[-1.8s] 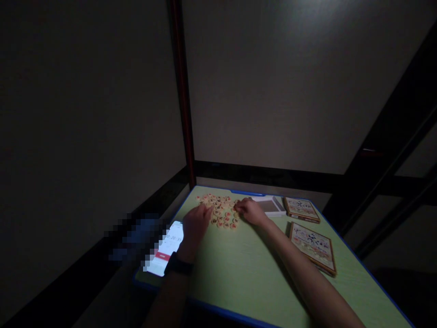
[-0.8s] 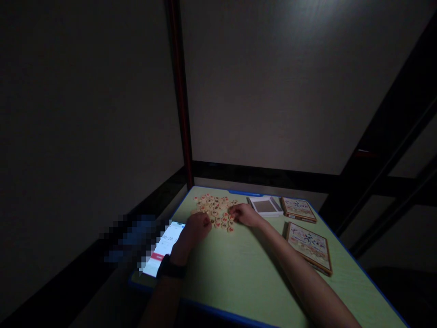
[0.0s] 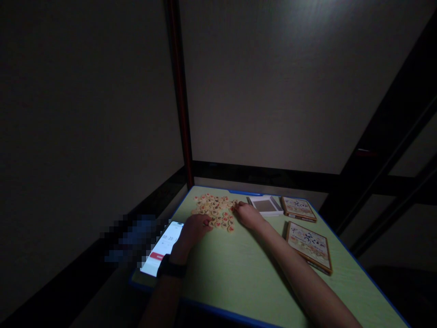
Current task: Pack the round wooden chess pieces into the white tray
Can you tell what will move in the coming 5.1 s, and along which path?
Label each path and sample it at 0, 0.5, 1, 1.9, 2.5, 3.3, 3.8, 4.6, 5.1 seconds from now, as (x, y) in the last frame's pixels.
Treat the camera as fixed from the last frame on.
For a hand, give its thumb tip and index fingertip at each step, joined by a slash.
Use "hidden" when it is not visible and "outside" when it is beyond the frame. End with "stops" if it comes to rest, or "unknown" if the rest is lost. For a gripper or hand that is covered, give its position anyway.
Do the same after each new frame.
left hand: (209, 228)/(212, 222) (210, 227)/(213, 221) (211, 224)/(212, 227) (200, 217)/(207, 215) (200, 218)/(203, 214) (199, 220)/(202, 221) (207, 226)/(208, 223) stops
right hand: (234, 210)/(233, 212) (233, 213)/(229, 214) (242, 206)/(238, 209) (241, 213)/(236, 216) (244, 207)/(237, 210) (240, 209)/(233, 207) (243, 207)/(235, 206) (238, 210)/(231, 208) (241, 211)/(234, 206)

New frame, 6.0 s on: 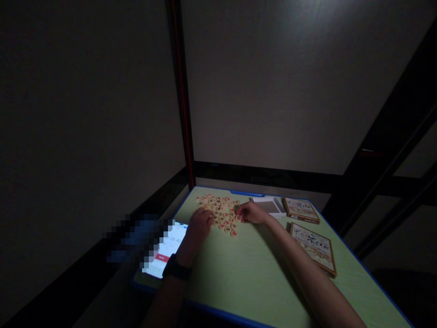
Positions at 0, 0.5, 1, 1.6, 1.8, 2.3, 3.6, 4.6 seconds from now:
round wooden chess piece: hidden hidden (190, 208) (196, 210) (200, 212) (205, 215) hidden hidden
left hand: (210, 218)/(212, 217) (216, 215)/(214, 214) (189, 209)/(187, 209) (193, 215)/(195, 211) (197, 223)/(201, 214) (201, 222)/(204, 222) (199, 224)/(202, 224) (201, 221)/(205, 222)
right hand: (242, 220)/(237, 218) (242, 220)/(237, 219) (241, 218)/(239, 221) (240, 218)/(239, 221) (241, 218)/(238, 221) (241, 216)/(238, 220) (219, 230)/(213, 234) (218, 231)/(214, 230)

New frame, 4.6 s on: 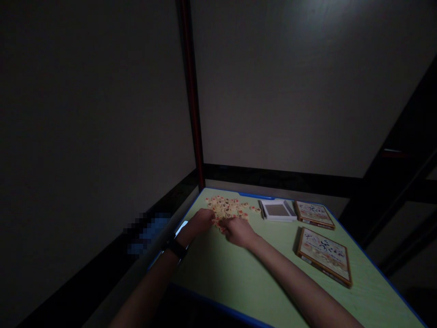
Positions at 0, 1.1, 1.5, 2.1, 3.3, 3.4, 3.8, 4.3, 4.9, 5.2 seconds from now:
left hand: (210, 221)/(213, 223) (210, 214)/(212, 217) (209, 213)/(213, 215) (225, 221)/(221, 224) (217, 204)/(219, 209) (210, 202)/(212, 205) (210, 211)/(214, 212) (211, 210)/(214, 212) (204, 213)/(207, 212) (204, 217)/(207, 217)
right hand: (226, 232)/(222, 231) (230, 214)/(230, 220) (233, 214)/(233, 220) (240, 213)/(236, 216) (219, 214)/(218, 214) (220, 214)/(218, 213) (220, 213)/(218, 213) (221, 214)/(218, 213) (224, 213)/(219, 215) (224, 214)/(220, 217)

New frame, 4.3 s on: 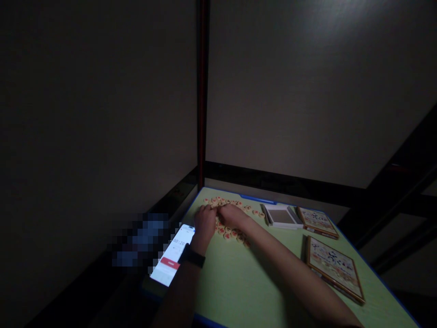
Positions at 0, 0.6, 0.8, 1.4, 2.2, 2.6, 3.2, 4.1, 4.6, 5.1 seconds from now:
left hand: (212, 213)/(214, 214) (205, 216)/(207, 215) (205, 220)/(207, 220) (205, 214)/(205, 217) (210, 217)/(215, 216) (211, 219)/(218, 217) (216, 221)/(227, 215) (216, 221)/(225, 216) (221, 223)/(230, 219) (220, 222)/(228, 219)
right hand: (223, 218)/(218, 216) (226, 217)/(220, 218) (226, 217)/(221, 220) (237, 211)/(233, 213) (226, 215)/(222, 216) (228, 214)/(221, 216) (231, 214)/(228, 214) (232, 212)/(227, 213) (237, 215)/(235, 215) unknown

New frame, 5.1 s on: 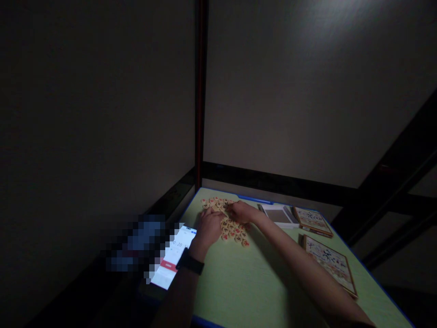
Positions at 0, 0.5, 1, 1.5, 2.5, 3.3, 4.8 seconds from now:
left hand: (218, 222)/(226, 219) (218, 224)/(227, 220) (219, 224)/(227, 221) (211, 215)/(215, 210) (212, 217)/(216, 212) (212, 216)/(216, 214) (217, 220)/(222, 218)

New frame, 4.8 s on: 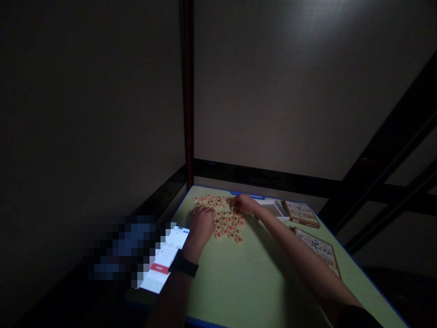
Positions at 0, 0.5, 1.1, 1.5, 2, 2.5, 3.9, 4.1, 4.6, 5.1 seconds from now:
round wooden chess piece: hidden hidden (223, 200) (229, 203) (241, 200) (237, 202) hidden hidden hidden hidden
left hand: (210, 218)/(215, 216) (209, 218)/(215, 217) (198, 213)/(201, 213) (201, 214)/(203, 215) (201, 214)/(204, 214) (202, 214)/(204, 214) (207, 215)/(210, 216) (210, 214)/(214, 212) (220, 207)/(222, 198) (212, 208)/(212, 201)
right hand: (239, 208)/(232, 209) (237, 206)/(232, 209) (228, 206)/(225, 206) (234, 207)/(228, 209) (243, 201)/(240, 203) (242, 203)/(238, 203) (230, 205)/(226, 203) (229, 204)/(225, 200) (223, 205)/(220, 199) (231, 201)/(229, 199)

